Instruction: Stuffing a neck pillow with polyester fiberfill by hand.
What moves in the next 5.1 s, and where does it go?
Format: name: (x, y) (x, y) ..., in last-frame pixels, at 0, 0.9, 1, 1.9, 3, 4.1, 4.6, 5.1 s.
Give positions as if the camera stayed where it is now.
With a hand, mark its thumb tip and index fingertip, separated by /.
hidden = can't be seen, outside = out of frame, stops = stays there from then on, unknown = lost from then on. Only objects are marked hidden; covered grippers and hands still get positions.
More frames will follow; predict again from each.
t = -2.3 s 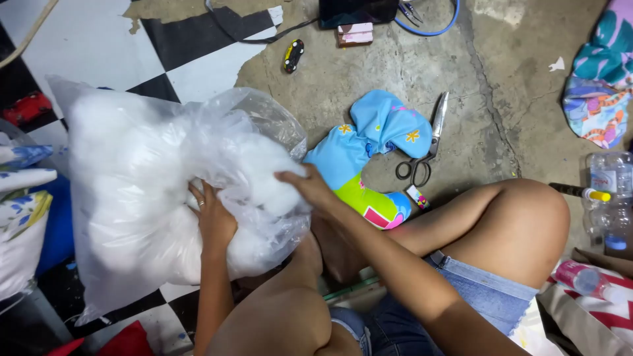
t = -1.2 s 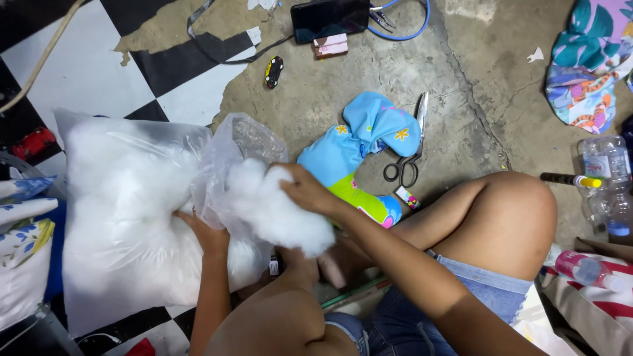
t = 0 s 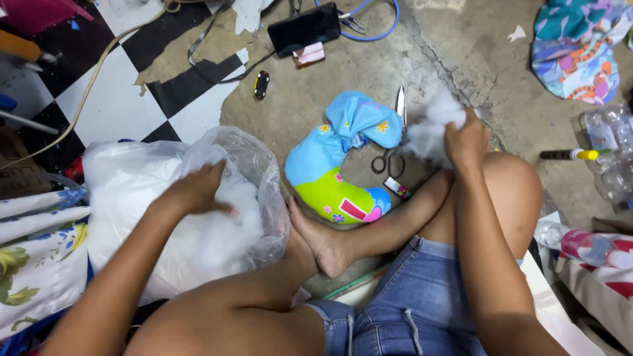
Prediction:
blue and green neck pillow: (316, 163) (320, 176) (316, 176) (323, 178) (327, 175) (327, 177) (316, 174) (320, 173)
clump of white fiberfill: (433, 129) (376, 168) (357, 168) (349, 147) (354, 157) (351, 164) (367, 156) (359, 146)
left hand: (231, 214)/(224, 163) (332, 133)/(328, 129) (334, 134)/(333, 126) (332, 135)/(333, 116) (341, 137)/(348, 120) (331, 139)/(324, 136) (368, 146)/(367, 142) (338, 138)/(342, 117)
right hand: (448, 123)/(457, 115) (382, 161)/(382, 157) (360, 162)/(354, 156) (357, 143)/(360, 141) (351, 148)/(360, 139) (359, 155)/(356, 147) (375, 145)/(375, 137) (369, 122)/(360, 119)

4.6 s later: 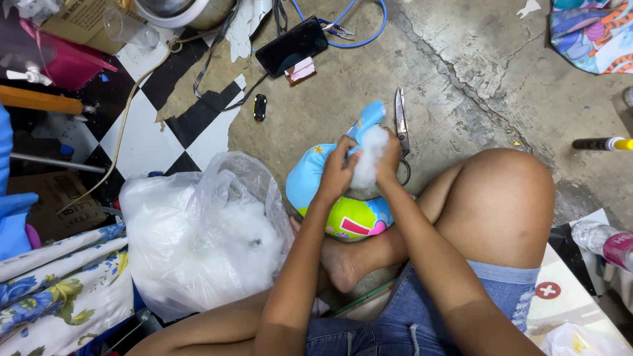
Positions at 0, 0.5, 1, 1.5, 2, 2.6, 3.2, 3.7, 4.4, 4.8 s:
blue and green neck pillow: (318, 180) (321, 179) (326, 179) (322, 174) (322, 176) (329, 171) (332, 162) (333, 163) (325, 166) (320, 173)
clump of white fiberfill: (369, 156) (349, 152) (366, 166) (365, 143) (347, 135) (363, 148) (373, 147) (357, 136) (355, 126) (345, 114)
left hand: (358, 151)/(357, 146) (331, 144)/(332, 123) (360, 169)/(362, 142) (353, 155)/(350, 132) (332, 136)/(331, 116) (357, 137)/(351, 130) (374, 134)/(369, 133) (348, 102)/(341, 106) (340, 120)/(341, 124) (313, 105)/(313, 99)
right hand: (376, 144)/(374, 137) (354, 128)/(349, 123) (369, 143)/(377, 145) (371, 135)/(376, 129) (347, 154)/(360, 132) (368, 133)/(381, 139) (368, 126)/(381, 114) (366, 121)/(357, 130) (352, 135)/(359, 110) (326, 131)/(322, 120)

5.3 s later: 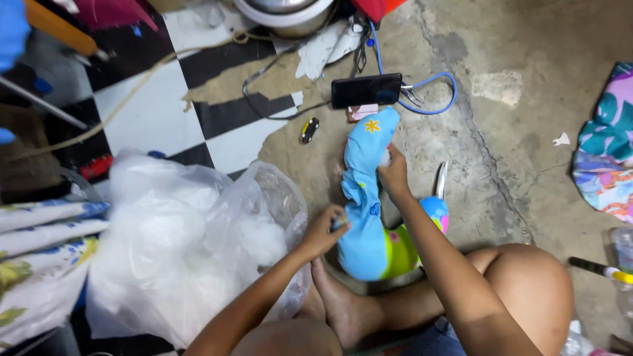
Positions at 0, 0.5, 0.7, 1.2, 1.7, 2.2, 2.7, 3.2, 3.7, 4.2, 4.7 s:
blue and green neck pillow: (368, 208) (359, 222) (349, 218) (338, 219) (342, 223) (352, 212) (361, 222) (352, 208) (350, 210) (345, 222) (333, 221)
left hand: (349, 226)/(345, 211) (340, 163)/(332, 152) (345, 159)/(345, 156) (333, 160)/(329, 158) (329, 165)/(332, 164) (324, 166)/(325, 174) (358, 188)/(373, 191) (330, 179)/(333, 176) (338, 177)/(335, 177) (329, 169)/(331, 177) (329, 149)/(324, 140)
right hand: (367, 155)/(375, 142) (369, 196)/(365, 185) (342, 199)/(346, 177) (305, 211)/(322, 216) (318, 220)/(334, 216) (329, 229)/(337, 216) (325, 256)/(328, 247) (339, 193)/(346, 179) (311, 225)/(314, 212) (315, 218)/(326, 186) (313, 186)/(329, 175)

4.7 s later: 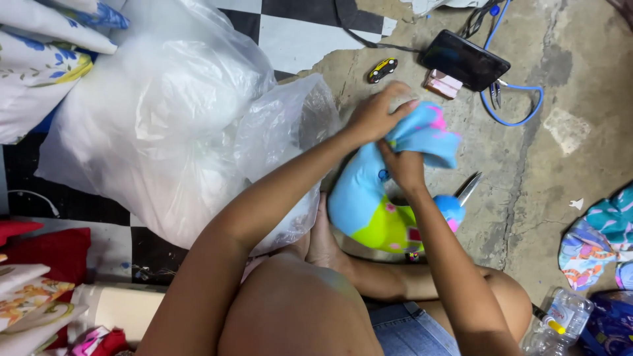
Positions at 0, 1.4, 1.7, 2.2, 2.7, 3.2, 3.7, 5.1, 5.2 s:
blue and green neck pillow: (374, 178) (385, 206) (389, 209) (381, 203) (384, 193) (381, 214) (380, 208) (379, 187) (377, 187)
left hand: (418, 103)/(412, 90) (406, 193)/(397, 176) (411, 190)/(394, 179) (441, 173)/(434, 177) (421, 168)/(407, 168) (429, 195)/(421, 197) (379, 207)/(384, 178) (381, 232)/(393, 201) (381, 230)/(392, 199)
right hand: (376, 133)/(390, 130) (370, 219)/(382, 204) (405, 192)/(418, 193) (362, 201)/(373, 205) (387, 193)/(406, 182) (349, 217)/(380, 177) (364, 235)/(371, 212) (390, 169)/(401, 194) (386, 170)/(398, 198)

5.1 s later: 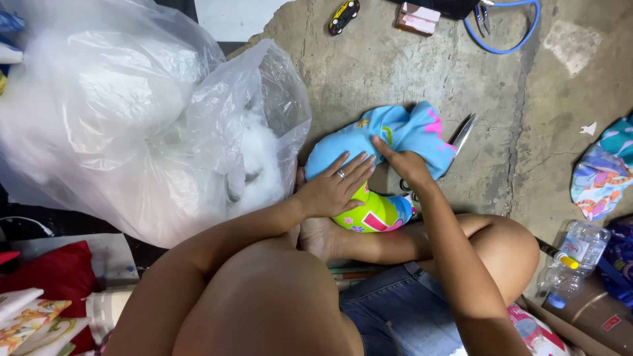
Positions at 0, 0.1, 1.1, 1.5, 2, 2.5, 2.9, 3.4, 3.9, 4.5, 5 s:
blue and green neck pillow: (361, 153) (359, 154) (361, 153) (361, 153) (361, 153) (361, 153) (361, 153) (367, 156) (357, 163) (360, 153) (380, 131)
clump of white fiberfill: hidden hidden hidden hidden (278, 175) (242, 153) (469, 171) (516, 187) (414, 155) (401, 143) (398, 141)
clear plastic bag of fiberfill: (153, 124) (153, 124) (153, 124) (153, 124) (166, 120) (166, 133) (179, 149) (221, 163) stops
left hand: (367, 202)/(375, 168) (367, 201)/(374, 165) (308, 152)/(323, 135) (245, 160)/(237, 127) (250, 189)/(249, 137) (259, 185)/(233, 134) (246, 194)/(237, 151) (426, 157)/(426, 151) (418, 120)/(427, 91) (420, 105)/(426, 102) (412, 120)/(424, 107)
right hand: (366, 133)/(386, 157) (362, 135)/(384, 162) (311, 185)/(322, 150) (238, 159)/(227, 146) (291, 197)/(284, 151) (247, 167)/(243, 147) (476, 199)/(495, 171) (524, 192)/(513, 179) (420, 161)/(420, 149) (401, 144)/(414, 143) (404, 144)/(409, 132)

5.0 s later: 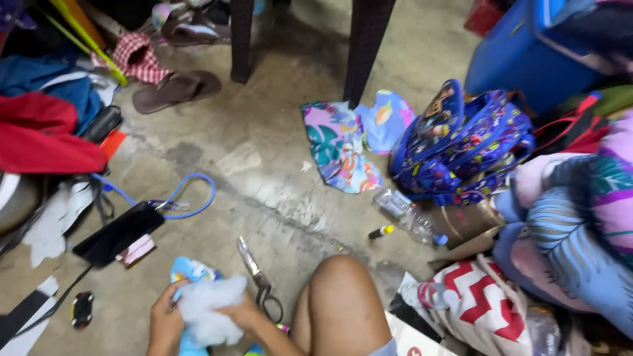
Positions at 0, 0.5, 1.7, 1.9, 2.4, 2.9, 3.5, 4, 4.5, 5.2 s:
blue and green neck pillow: (196, 316) (209, 340) (196, 344) (205, 345) (203, 334) outside (187, 337) (196, 347) (195, 345) (191, 350)
clump of white fiberfill: (211, 309) (245, 304) (211, 297) (228, 303) (211, 286) hidden hidden hidden hidden hidden
left hand: (191, 296)/(190, 280) (223, 308)/(242, 291) (197, 287)/(199, 274) (214, 303)/(221, 287) (198, 284)/(201, 273) (220, 302)/(228, 290) (190, 269)/(184, 262) (226, 277)/(222, 275) (191, 280)/(193, 284) (174, 275)/(184, 275)
right hand: (209, 309)/(218, 290) (229, 296)/(229, 285) (211, 294)/(211, 280) (227, 290)/(230, 277) (217, 290)/(222, 276) (215, 294)/(218, 283) (188, 307)/(196, 299) (176, 333)/(201, 332) (167, 336)/(184, 318) (177, 324)/(185, 307)

